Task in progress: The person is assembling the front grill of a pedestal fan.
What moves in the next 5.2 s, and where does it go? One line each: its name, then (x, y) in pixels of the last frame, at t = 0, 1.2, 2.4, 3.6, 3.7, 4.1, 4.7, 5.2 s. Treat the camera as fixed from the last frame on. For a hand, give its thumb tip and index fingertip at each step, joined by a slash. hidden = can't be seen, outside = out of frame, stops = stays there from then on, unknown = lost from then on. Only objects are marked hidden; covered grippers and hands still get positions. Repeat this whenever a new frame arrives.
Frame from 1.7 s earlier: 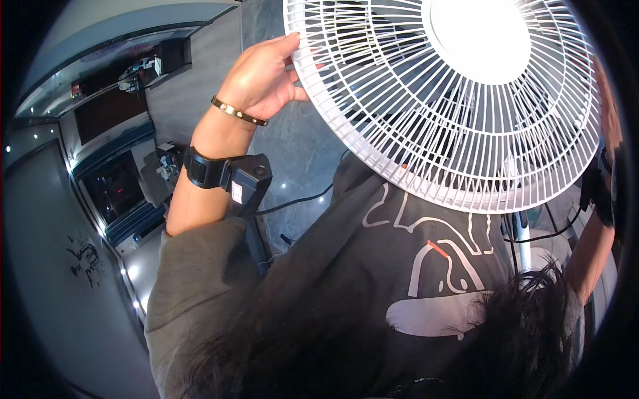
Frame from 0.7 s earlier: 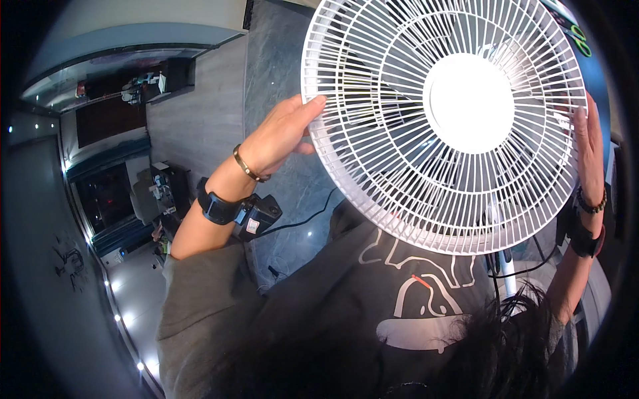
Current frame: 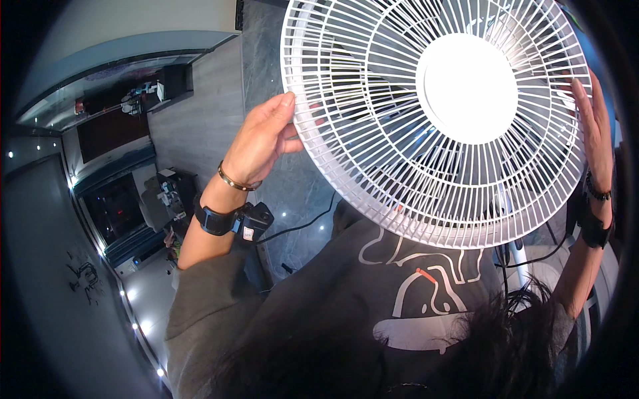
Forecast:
white round front fan grill: (449, 98) (449, 89) (465, 83) (475, 77) stops
white pedestal fan body: (517, 254) (530, 262) (536, 261) (543, 263) (541, 264) (539, 255) (538, 254) (538, 248)
left hand: (290, 94)/(314, 94) (292, 100)/(310, 100) (297, 54)/(309, 68) outside/(316, 7) outside/(315, 10) outside/(318, 1) outside outside
right hand: (575, 90)/(576, 67) (571, 82)/(567, 53) (574, 104)/(574, 81) (575, 118)/(573, 98) (577, 119)/(574, 102) (578, 122)/(575, 105) (576, 126)/(573, 111) (578, 129)/(575, 110)

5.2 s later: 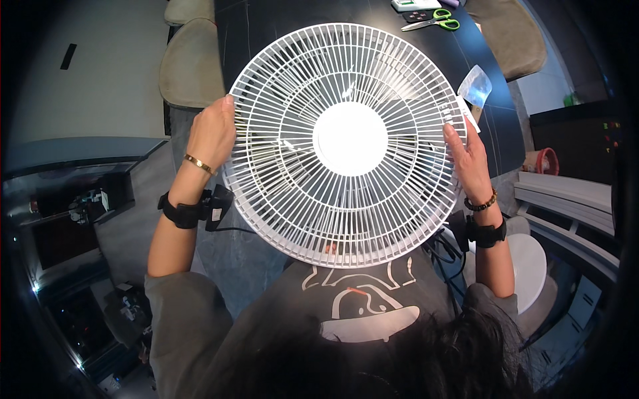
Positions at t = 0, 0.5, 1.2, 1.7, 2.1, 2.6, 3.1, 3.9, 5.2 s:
white round front fan grill: (346, 142) (347, 141) (354, 142) (347, 152) (345, 155) (342, 164) (345, 166) (344, 160) (318, 137)
white pedestal fan body: (449, 234) (453, 239) (458, 235) (455, 233) (442, 227) (454, 240) (463, 235) (475, 228) (415, 210)
left hand: (229, 93)/(229, 109) (226, 93)/(229, 105) (237, 96)/(240, 100) (238, 109)/(236, 103) (250, 106)/(245, 94) (275, 78)/(277, 70) (295, 69)/(275, 68) (349, 43)/(322, 42) (217, 166)/(227, 154)
right hand: (448, 127)/(446, 112) (447, 115)/(448, 100) (406, 47)/(399, 46) (407, 61)/(405, 43) (405, 66)/(413, 54) (396, 68)/(422, 68) (396, 70)/(417, 62) (418, 110)/(403, 68) (403, 183)/(423, 134)

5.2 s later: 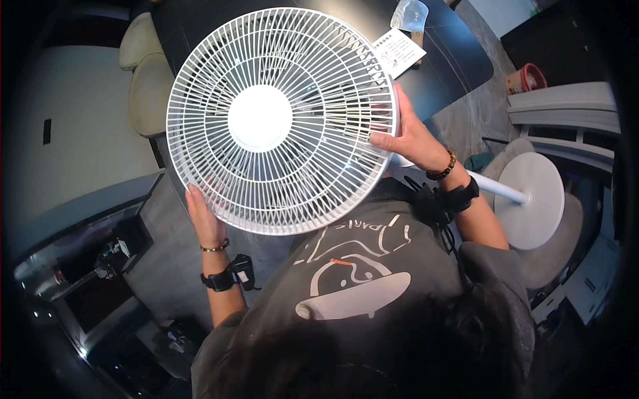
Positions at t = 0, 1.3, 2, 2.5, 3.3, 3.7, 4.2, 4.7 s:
white round front fan grill: (272, 120) (234, 86) (231, 84) (233, 80) (236, 78) (239, 75) stops
white pedestal fan body: (401, 162) (348, 133) (341, 131) (343, 130) (341, 122) stops
left hand: (189, 184)/(197, 168) (173, 153)/(179, 141) (167, 152)/(177, 140) (167, 146)/(177, 133) (166, 131)/(173, 121) (168, 123)/(174, 118) (176, 114)/(183, 117) (168, 114)/(179, 113)
right hand: (374, 136)/(384, 78) (316, 93)/(330, 62) (316, 82)/(344, 59) (322, 74)/(341, 54) (313, 62)/(321, 45) (311, 60)/(313, 52) (307, 68)/(315, 50) (320, 58)/(323, 47)

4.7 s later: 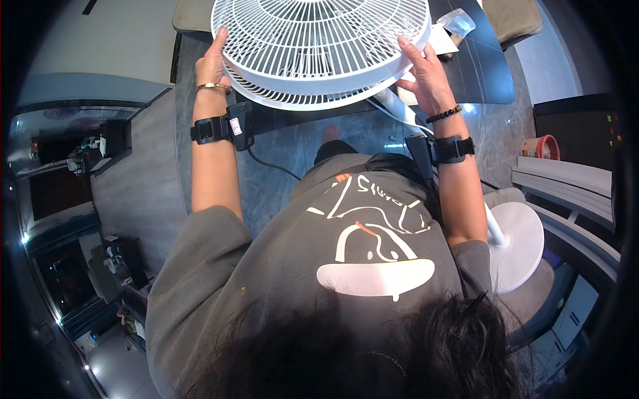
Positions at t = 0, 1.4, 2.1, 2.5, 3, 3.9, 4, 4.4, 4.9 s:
white round front fan grill: (319, 20) (310, 29) (311, 26) (312, 26) (312, 14) (326, 29) (326, 27) (336, 32) (343, 36)
white pedestal fan body: (393, 105) (392, 103) (392, 101) (392, 103) (396, 102) (420, 137) (420, 136) (432, 147) (432, 148)
left hand: (223, 28)/(231, 35) (210, 45)/(227, 44) (204, 37)/(216, 36) (205, 35)/(220, 36) (218, 35)/(220, 42) (214, 42)/(223, 40) (213, 38)/(223, 37) (229, 10)/(236, 12) (232, 13)/(235, 12)
right hand: (403, 39)/(403, 35) (405, 43)/(408, 32) (400, 38)/(418, 29) (400, 40)/(417, 28) (402, 44)/(406, 35) (437, 72)/(440, 66) (437, 72)/(439, 65) (444, 72)/(436, 69) (449, 73)/(440, 75)

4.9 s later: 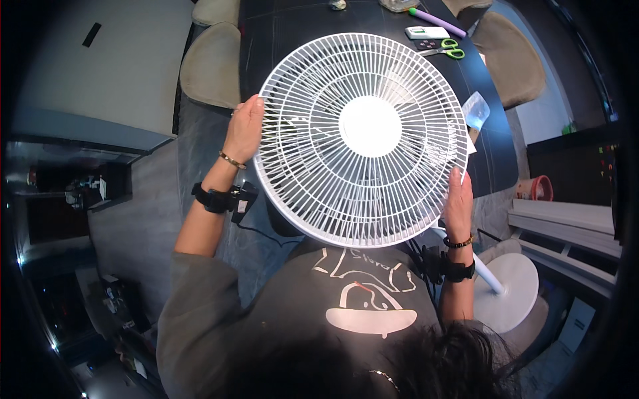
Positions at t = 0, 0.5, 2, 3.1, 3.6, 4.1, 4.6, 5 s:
white round front fan grill: (365, 135) (373, 142) (377, 152) (379, 161) (378, 162) (380, 157) stops
white pedestal fan body: (437, 231) (478, 257) (467, 245) (466, 257) (463, 254) (460, 256) stops
left hand: (257, 98)/(258, 93) (263, 101)/(265, 95) (259, 112)/(265, 105) (262, 121)/(264, 111) (264, 133)/(275, 129) (292, 187)/(305, 176) (296, 182)/(307, 170) (297, 182)/(310, 167)
right hand: (457, 167)/(447, 163) (459, 179)/(451, 173) (473, 148)/(462, 157) (471, 114)/(461, 133) (470, 115)/(461, 135) (470, 115)/(458, 132) (473, 111)/(452, 121) (473, 140)/(456, 135)

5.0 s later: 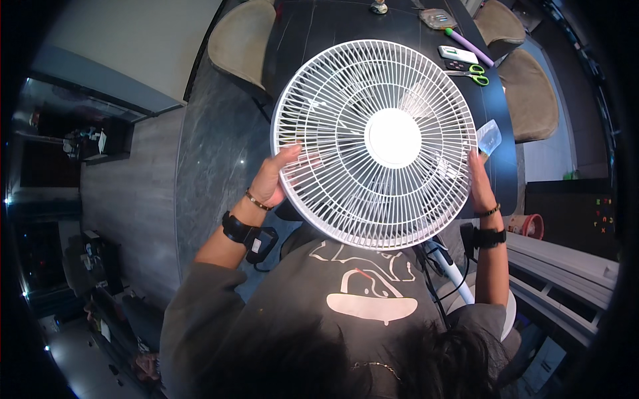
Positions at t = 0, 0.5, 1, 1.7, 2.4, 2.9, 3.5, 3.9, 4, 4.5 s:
white round front fan grill: (382, 141) (385, 139) (384, 134) (381, 131) (379, 116) (379, 108) (373, 106) (371, 103) stops
white pedestal fan body: (444, 261) (441, 261) (440, 249) (430, 225) (425, 215) (420, 208) (418, 205) (416, 204) stops
left hand: (295, 146)/(310, 139) (296, 140)/(313, 135) (287, 123)/(305, 121) (283, 144)/(304, 123) (276, 117)/(293, 103) (271, 106)/(284, 95) (265, 108)/(273, 98) stops
right hand: (473, 148)/(457, 143) (464, 172)/(449, 162) (466, 162)/(456, 152) (474, 156)/(455, 143) (455, 153)/(445, 138) (454, 151)/(453, 137) (448, 155)/(449, 142) (444, 154)/(443, 144) (442, 152)/(442, 143) (441, 150)/(440, 140)

